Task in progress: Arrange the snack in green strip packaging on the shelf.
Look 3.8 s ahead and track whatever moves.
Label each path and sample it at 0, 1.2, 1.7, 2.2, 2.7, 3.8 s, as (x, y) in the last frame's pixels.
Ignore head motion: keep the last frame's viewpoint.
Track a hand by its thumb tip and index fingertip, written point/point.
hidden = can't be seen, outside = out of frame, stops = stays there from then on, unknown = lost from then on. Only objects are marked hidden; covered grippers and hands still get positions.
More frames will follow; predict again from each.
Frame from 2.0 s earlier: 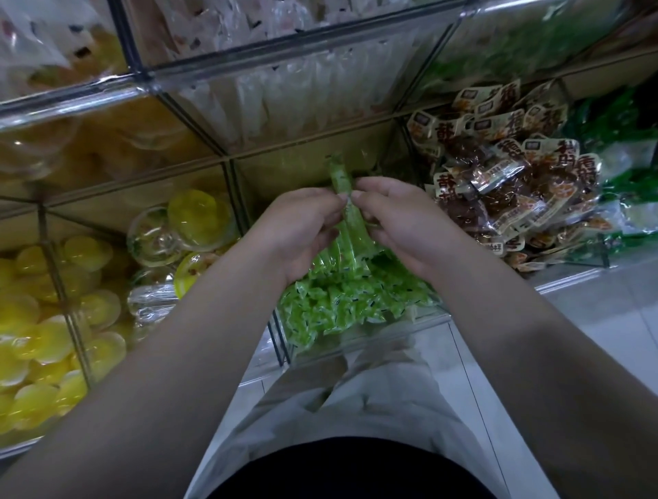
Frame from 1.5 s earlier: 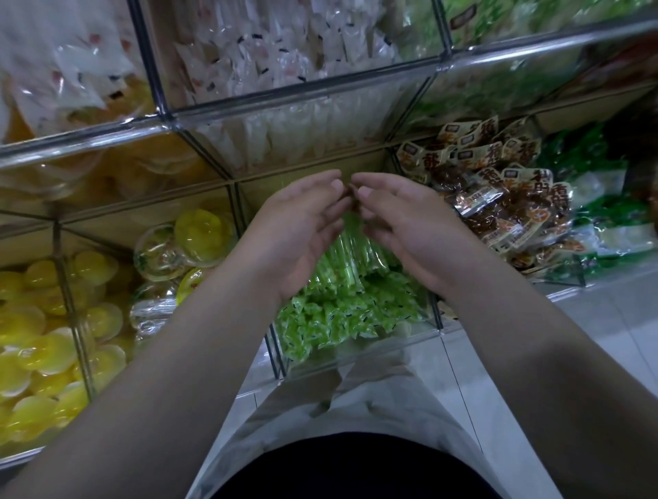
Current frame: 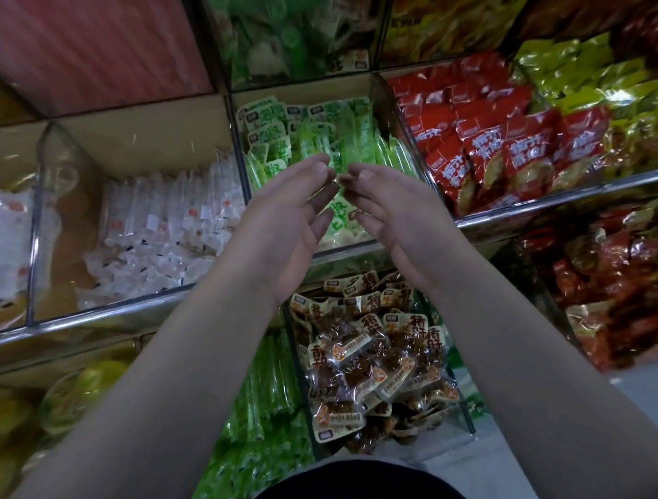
bunch of green jelly sticks: (356, 139) (357, 131) (350, 109) (321, 164) (235, 276) (229, 387)
left hand: (324, 170)/(331, 157) (357, 155)/(367, 171) (350, 137)/(352, 127) (315, 188)/(313, 168) (231, 281)/(240, 278) (229, 394)/(240, 385)
right hand: (352, 179)/(344, 168) (353, 159)/(364, 158) (347, 122)/(349, 125) (331, 172)/(326, 162) (252, 294)/(245, 258) (241, 404)/(232, 383)

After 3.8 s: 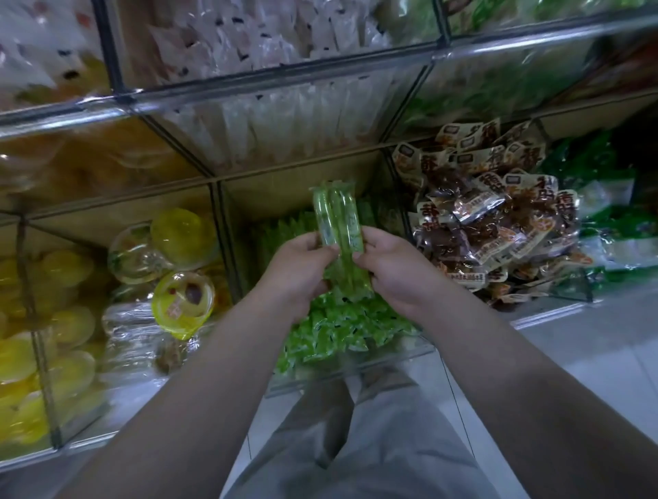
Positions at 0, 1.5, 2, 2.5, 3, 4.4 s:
left hand: (337, 246)/(345, 240) (500, 9)/(468, 1) outside outside outside outside
right hand: (349, 259)/(334, 238) (575, 41)/(522, 29) outside outside outside outside

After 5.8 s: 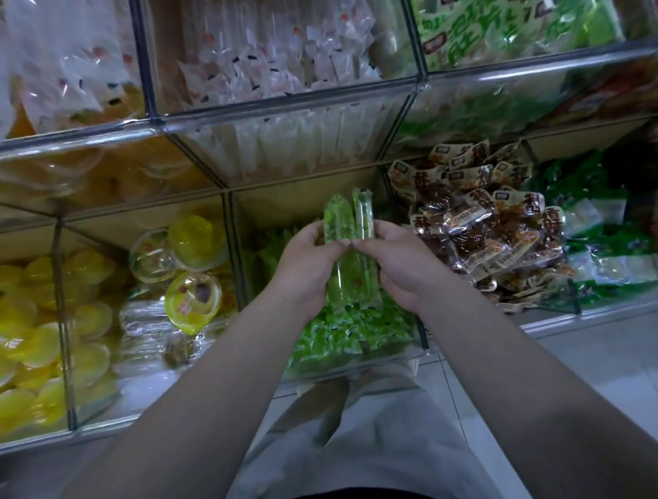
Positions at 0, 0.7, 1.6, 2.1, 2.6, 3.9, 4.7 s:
bunch of green jelly sticks: (351, 249) (331, 265) (327, 253) (322, 249) (328, 249) (330, 255) (330, 255)
left hand: (348, 242)/(348, 227) (308, 264)/(272, 250) (319, 256)/(281, 222) (324, 278)/(304, 241) (332, 292)/(316, 242) (324, 326)/(314, 284) (274, 199)/(276, 164)
right hand: (350, 243)/(343, 231) (353, 248)/(369, 225) (335, 238)/(359, 207) (326, 280)/(332, 232) (328, 290)/(342, 228) (332, 341)/(334, 287) (365, 175)/(340, 164)

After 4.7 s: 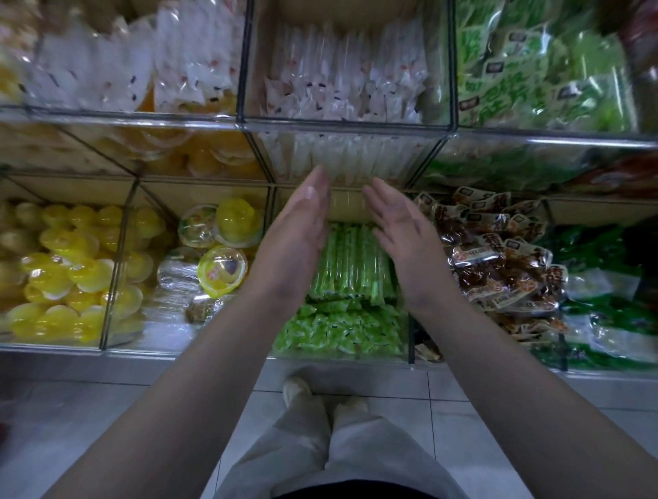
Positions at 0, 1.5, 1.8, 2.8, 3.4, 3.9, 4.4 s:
bunch of white jelly sticks: (393, 57) (366, 34) (369, 36) (356, 33) (368, 49) stops
left hand: (313, 194)/(321, 169) (337, 61)/(328, 59) (332, 71)/(331, 52) (338, 69)/(336, 36) (320, 19)/outside (257, 46)/(277, 22) (152, 148)/(191, 123)
right hand: (387, 191)/(372, 180) (361, 45)/(372, 59) (350, 60)/(360, 30) (355, 52)/(364, 58) outside (376, 32)/(342, 39) (269, 148)/(243, 142)

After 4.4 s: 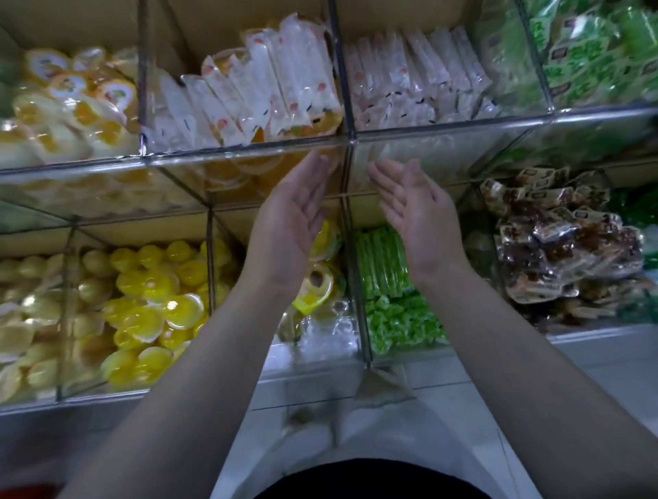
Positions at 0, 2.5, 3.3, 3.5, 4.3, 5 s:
bright yellow jelly cup: (184, 311) (184, 311) (181, 309) (188, 310) (187, 297) (191, 302)
left hand: (294, 177)/(319, 148) (210, 260)/(233, 256) (147, 336)/(147, 297) (139, 330)/(143, 292) (147, 325)/(143, 273) (32, 335)/(35, 303)
right hand: (408, 161)/(375, 159) (250, 264)/(256, 248) (178, 324)/(180, 289) (193, 321)/(190, 289) (152, 294)/(173, 269) (68, 307)/(80, 292)

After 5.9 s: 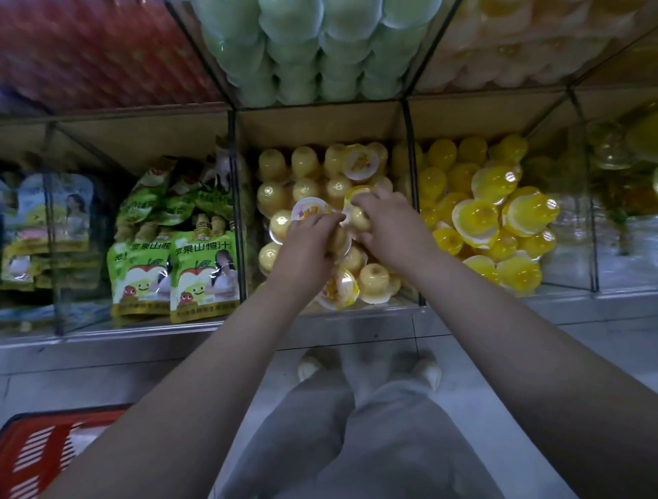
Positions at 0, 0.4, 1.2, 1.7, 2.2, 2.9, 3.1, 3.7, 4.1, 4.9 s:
pale yellow jelly cup: (360, 215) (369, 235) (374, 238) stops
left hand: (326, 258)/(341, 217) (329, 253)/(344, 208) (328, 186)/(319, 130) outside outside outside outside outside outside outside
right hand: (359, 232)/(354, 199) (364, 249)/(361, 209) (391, 161)/(384, 142) outside outside outside outside outside outside outside

